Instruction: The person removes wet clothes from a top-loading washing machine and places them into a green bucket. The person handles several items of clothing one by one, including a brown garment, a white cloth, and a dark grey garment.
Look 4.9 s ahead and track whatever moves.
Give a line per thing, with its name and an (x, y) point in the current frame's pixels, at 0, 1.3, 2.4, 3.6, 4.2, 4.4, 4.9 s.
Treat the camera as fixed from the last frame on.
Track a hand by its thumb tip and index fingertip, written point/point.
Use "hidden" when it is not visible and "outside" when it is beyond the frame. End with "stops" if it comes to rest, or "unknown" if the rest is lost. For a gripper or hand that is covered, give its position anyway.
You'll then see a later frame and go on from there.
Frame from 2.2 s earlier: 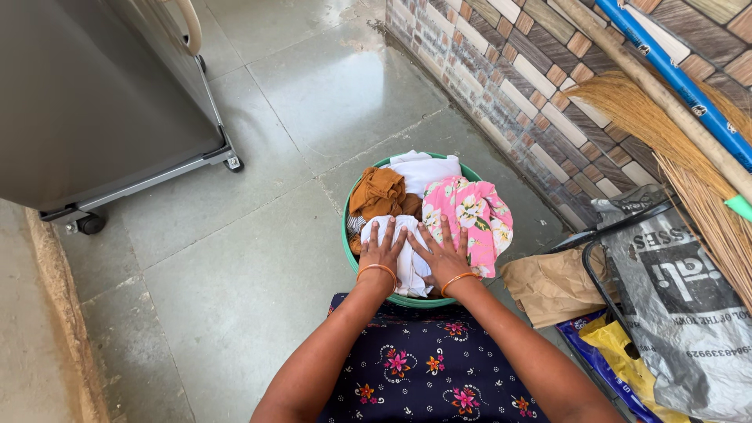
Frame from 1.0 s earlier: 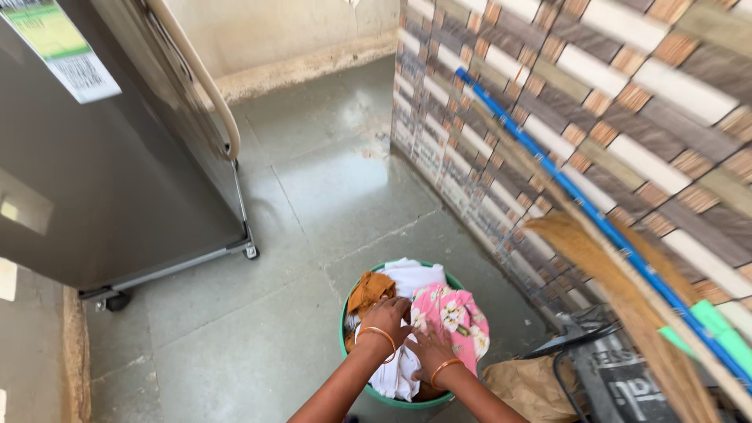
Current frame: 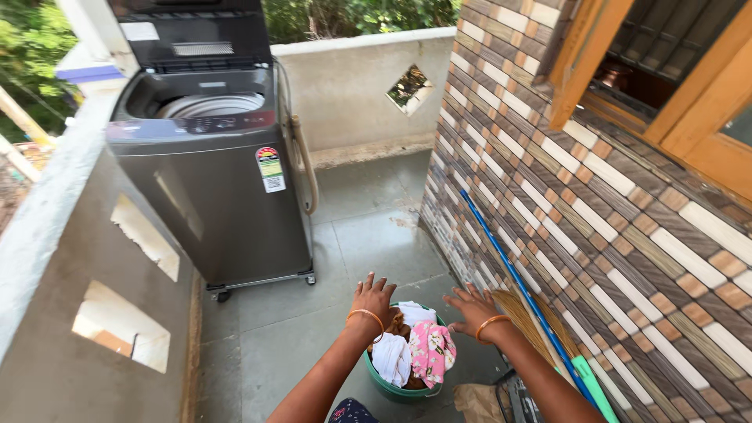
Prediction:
left hand: (395, 311)/(393, 285) (249, 280)/(244, 254) (218, 229)/(213, 210) (202, 114)/(194, 90) (215, 76)/(208, 56) stops
right hand: (452, 331)/(446, 298) (324, 277)/(319, 250) (266, 223)/(261, 205) (219, 117)/(218, 94) (225, 78)/(223, 56) stops

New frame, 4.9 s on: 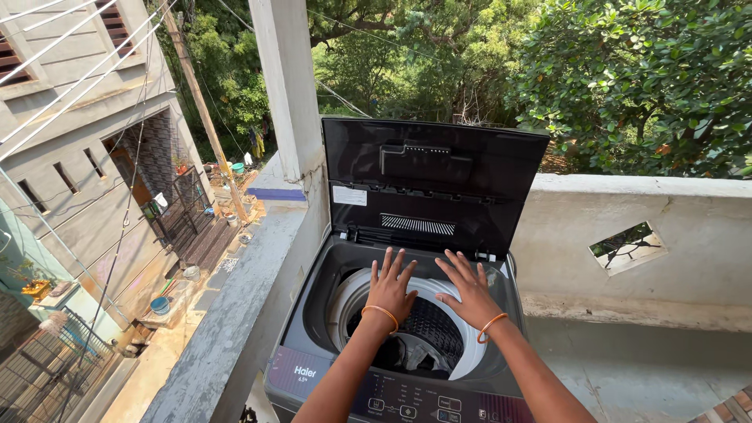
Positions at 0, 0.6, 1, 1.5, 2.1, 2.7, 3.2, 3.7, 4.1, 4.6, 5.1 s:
dark grey trousers: hidden (404, 380) (404, 380) (404, 380) (404, 380) (404, 380) (404, 380) (404, 380) (412, 365) (415, 394) (416, 403)
left hand: (415, 293)/(414, 262) (398, 285)/(403, 257) (404, 287)/(408, 259) (390, 301)/(394, 278) (387, 300)/(394, 282) (381, 301)/(388, 282) (383, 302)/(393, 284) (389, 311)/(394, 292) (394, 309)/(396, 293) (372, 316)/(386, 291) (376, 310)/(384, 294)
right hand: (435, 298)/(436, 261) (421, 292)/(426, 259) (423, 295)/(425, 263) (411, 310)/(408, 281) (401, 324)/(394, 299) (404, 359)/(394, 339) (395, 384)/(387, 352) (388, 377)/(381, 357) (383, 378)/(379, 361) (401, 418)/(390, 387) (403, 410)/(394, 397)

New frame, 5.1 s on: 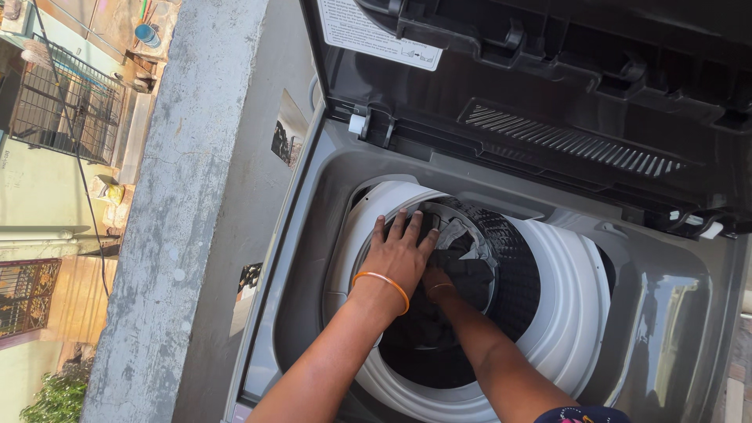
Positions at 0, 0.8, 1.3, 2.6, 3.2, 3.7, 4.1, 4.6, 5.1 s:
dark grey trousers: (447, 300) (428, 295) (458, 283) (454, 258) (460, 258) (561, 248) (506, 290) (444, 278) (436, 261)
left hand: (415, 258)/(434, 225) (414, 283)/(436, 230) (453, 319)/(470, 219) (457, 248)/(456, 219) (468, 264)/(470, 218) (449, 221)/(458, 211) (433, 231)/(448, 202) (439, 230)/(450, 214) (436, 229)/(453, 212)
right hand: (429, 288)/(420, 267) (445, 269)/(447, 260) (475, 264)/(470, 246) (453, 299)/(487, 214) (472, 267)/(490, 225) (649, 248)/(645, 195) (586, 299)/(558, 257) (508, 283)/(518, 233) (465, 306)/(454, 281)

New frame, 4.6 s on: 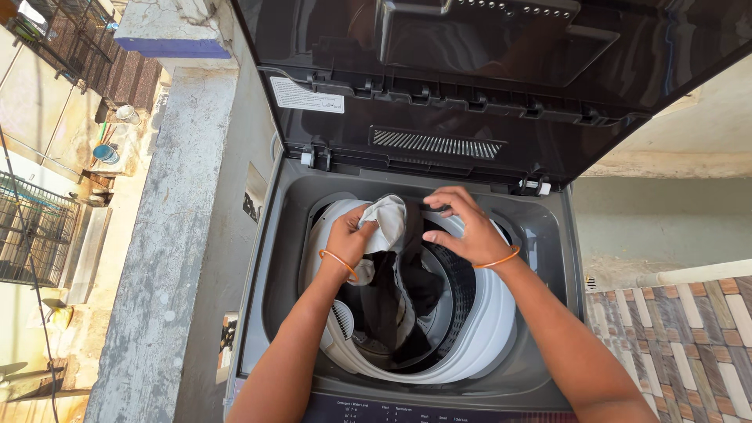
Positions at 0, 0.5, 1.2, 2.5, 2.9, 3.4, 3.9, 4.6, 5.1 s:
dark grey trousers: (394, 273) (389, 273) (438, 256) (449, 274) (433, 261) (474, 205) (399, 224) (429, 233) (431, 244)
left hand: (376, 222)/(383, 211) (369, 213)/(379, 201) (378, 222)/(355, 195) (449, 219)/(439, 194) (437, 210)/(432, 174) (510, 161)/(523, 108) (341, 139)/(338, 72) (386, 198)/(386, 155) (446, 250)/(415, 187)
right hand: (425, 239)/(424, 203) (424, 310)/(411, 294) (509, 219)/(499, 199) (454, 232)/(469, 165) (485, 239)/(484, 159) (415, 281)/(421, 223) (441, 311)/(429, 284) (484, 214)/(501, 172) (446, 232)/(443, 194)

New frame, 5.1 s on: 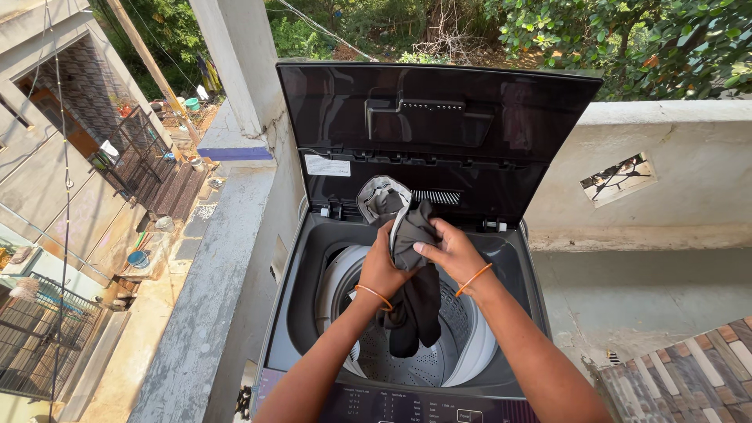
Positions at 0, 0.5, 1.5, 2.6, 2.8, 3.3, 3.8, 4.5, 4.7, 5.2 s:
dark grey trousers: (409, 261) (408, 268) (407, 269) (415, 282) (419, 282) (421, 280) (440, 285) (431, 283) (419, 280) (398, 274)
left hand: (421, 267)/(395, 222) (403, 246)/(362, 207) (369, 250)/(372, 240) (398, 256)/(362, 224) (385, 246)/(351, 229) (413, 285)/(376, 251) (426, 284)/(404, 245) (425, 293)/(402, 251) (411, 290)/(388, 249) (392, 285)/(366, 251)
right hand: (415, 247)/(413, 224) (420, 318)/(447, 238) (470, 283)/(466, 257) (429, 285)/(422, 266) (433, 284)/(432, 262) (438, 284)/(430, 259) (476, 286)/(460, 263) (471, 280)/(464, 272) (461, 275)/(464, 270) (456, 261)/(442, 246)

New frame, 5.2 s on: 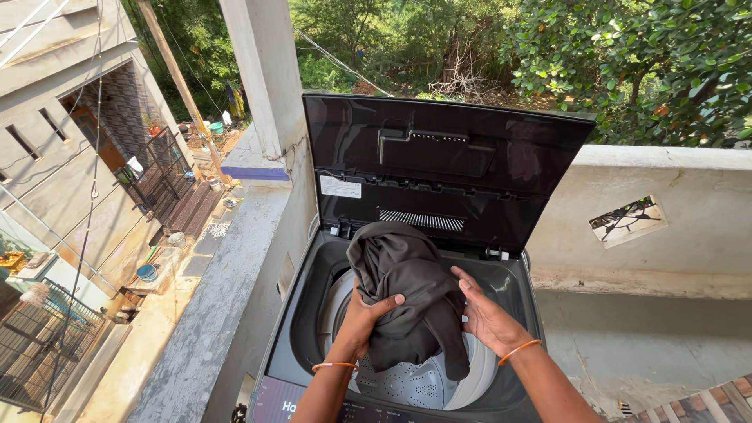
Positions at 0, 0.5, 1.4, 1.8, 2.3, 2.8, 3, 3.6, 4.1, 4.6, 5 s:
dark grey trousers: (407, 294) (417, 300) (417, 304) (414, 306) (405, 301) (402, 301) (398, 302) (388, 303) (387, 299) stops
left hand: (401, 302)/(378, 269) (411, 299)/(390, 274) (406, 299)/(381, 279) (405, 294)/(383, 278) (402, 295)/(370, 275) (402, 302)/(371, 271) (398, 303)/(375, 275) (348, 283)/(326, 282) (359, 292)/(339, 288) (378, 301)/(380, 306) (378, 301)/(380, 302)
right hand: (464, 285)/(451, 271) (446, 287)/(431, 285) (437, 291)/(426, 282) (437, 284)/(426, 285) (447, 292)/(446, 298) (431, 287)/(416, 294) (419, 289)/(406, 289) (406, 280)/(399, 273) (406, 277)/(396, 272) (408, 271)/(392, 280) (413, 271)/(391, 286)

